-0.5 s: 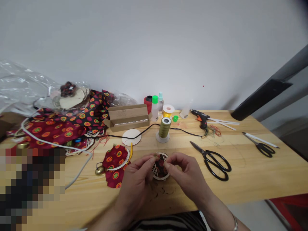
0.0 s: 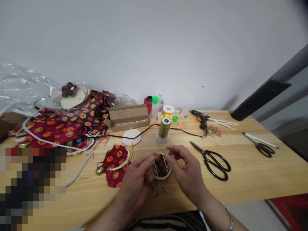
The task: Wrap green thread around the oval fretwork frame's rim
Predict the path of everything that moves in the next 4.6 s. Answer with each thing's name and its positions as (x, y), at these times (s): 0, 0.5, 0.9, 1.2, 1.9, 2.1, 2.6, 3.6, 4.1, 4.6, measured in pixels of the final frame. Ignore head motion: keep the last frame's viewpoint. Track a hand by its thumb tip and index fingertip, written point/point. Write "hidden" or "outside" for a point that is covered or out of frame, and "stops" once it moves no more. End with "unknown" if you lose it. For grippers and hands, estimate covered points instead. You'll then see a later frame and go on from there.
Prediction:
small strip wound with green thread: (157, 156) (157, 156) (157, 157) (157, 157) (159, 157) (158, 157) (158, 157) (159, 160) (160, 162) (160, 162)
right hand: (169, 155)/(168, 150) (169, 157)/(166, 148) (166, 169)/(163, 143) (159, 169)/(154, 163) (162, 161)/(163, 164) (161, 163)/(163, 165) (172, 160)/(171, 155) (166, 161)/(159, 159) (165, 163)/(160, 162) (166, 162)/(164, 168)

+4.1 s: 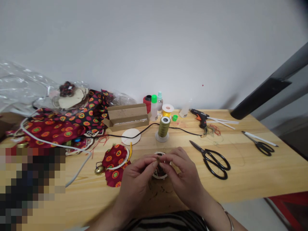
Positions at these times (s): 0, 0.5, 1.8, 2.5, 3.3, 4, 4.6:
left hand: (157, 162)/(159, 162) (158, 162)/(159, 163) (156, 159)/(158, 157) (155, 157)/(156, 155) (155, 157)/(157, 155) (156, 158)/(158, 156) (161, 160)/(163, 159)
right hand: (164, 162)/(159, 161) (165, 162)/(163, 167) (166, 162)/(163, 169) (167, 163)/(165, 171) (185, 152)/(184, 157) (162, 164)/(159, 163) (166, 154)/(167, 159)

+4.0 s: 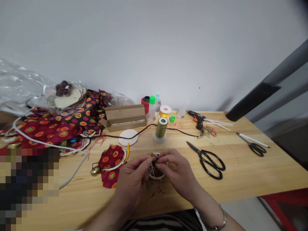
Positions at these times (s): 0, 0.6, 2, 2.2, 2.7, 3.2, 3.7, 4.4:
small strip wound with green thread: (154, 158) (158, 159) (160, 162) (161, 164) (161, 165) (163, 167) stops
left hand: (153, 158)/(155, 156) (158, 161)/(160, 159) (160, 166)/(162, 168) (162, 167)/(165, 169) (161, 167)/(163, 167) (164, 170)/(167, 173) (165, 171)/(169, 173) (163, 169)/(166, 172)
right hand: (159, 164)/(156, 163) (163, 155)/(164, 159) (161, 156)/(161, 158) (163, 153)/(164, 157) (165, 149)/(161, 152) (165, 165)/(156, 162) (165, 165)/(162, 165) (163, 165)/(158, 163)

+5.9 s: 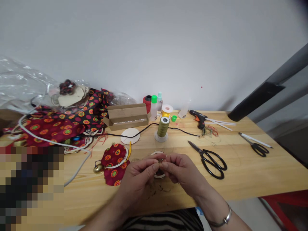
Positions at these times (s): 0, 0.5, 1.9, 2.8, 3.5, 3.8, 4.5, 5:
small strip wound with green thread: (160, 164) (160, 164) (156, 158) (159, 162) (161, 165) (161, 167) stops
left hand: (159, 164)/(164, 168) (161, 164)/(162, 167) (158, 157)/(160, 159) (160, 164)/(164, 164) (162, 167)/(166, 170) (164, 168)/(167, 175) (163, 169)/(167, 174) (161, 165)/(163, 175)
right hand: (160, 164)/(163, 170) (160, 168)/(164, 173) (166, 161)/(167, 163) (158, 164)/(161, 168) (160, 168)/(161, 160) (161, 170)/(162, 165) (162, 167)/(165, 165) (160, 170)/(163, 169)

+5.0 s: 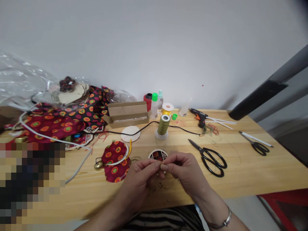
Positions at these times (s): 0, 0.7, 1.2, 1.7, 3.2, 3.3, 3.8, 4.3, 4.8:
left hand: (161, 162)/(164, 172) (166, 165)/(168, 170) (162, 161)/(164, 171) (158, 157)/(162, 160) (163, 164)/(167, 166) (162, 165)/(167, 166) (162, 165)/(167, 167) (165, 169)/(168, 171) (166, 169)/(169, 169)
right hand: (160, 168)/(163, 166) (163, 169)/(166, 167) (166, 167)/(164, 165) (163, 168)/(166, 173) (170, 157)/(170, 162) (166, 164)/(167, 166) (167, 165)/(166, 169) (168, 161)/(157, 152) (169, 159)/(170, 168)

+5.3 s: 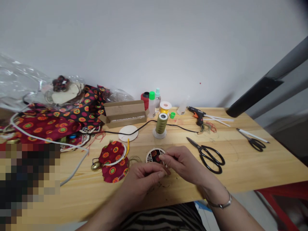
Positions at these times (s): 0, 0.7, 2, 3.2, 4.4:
small strip wound with green thread: (166, 170) (166, 170) (161, 161) (158, 158) (162, 165)
left hand: (165, 172)/(169, 177) (165, 173)/(170, 177) (158, 161)/(163, 159) (156, 159)/(159, 158) (162, 167)/(165, 167)
right hand: (161, 156)/(169, 171) (165, 160)/(168, 164) (170, 159)/(171, 163) (161, 158)/(162, 161) (162, 152)/(159, 152)

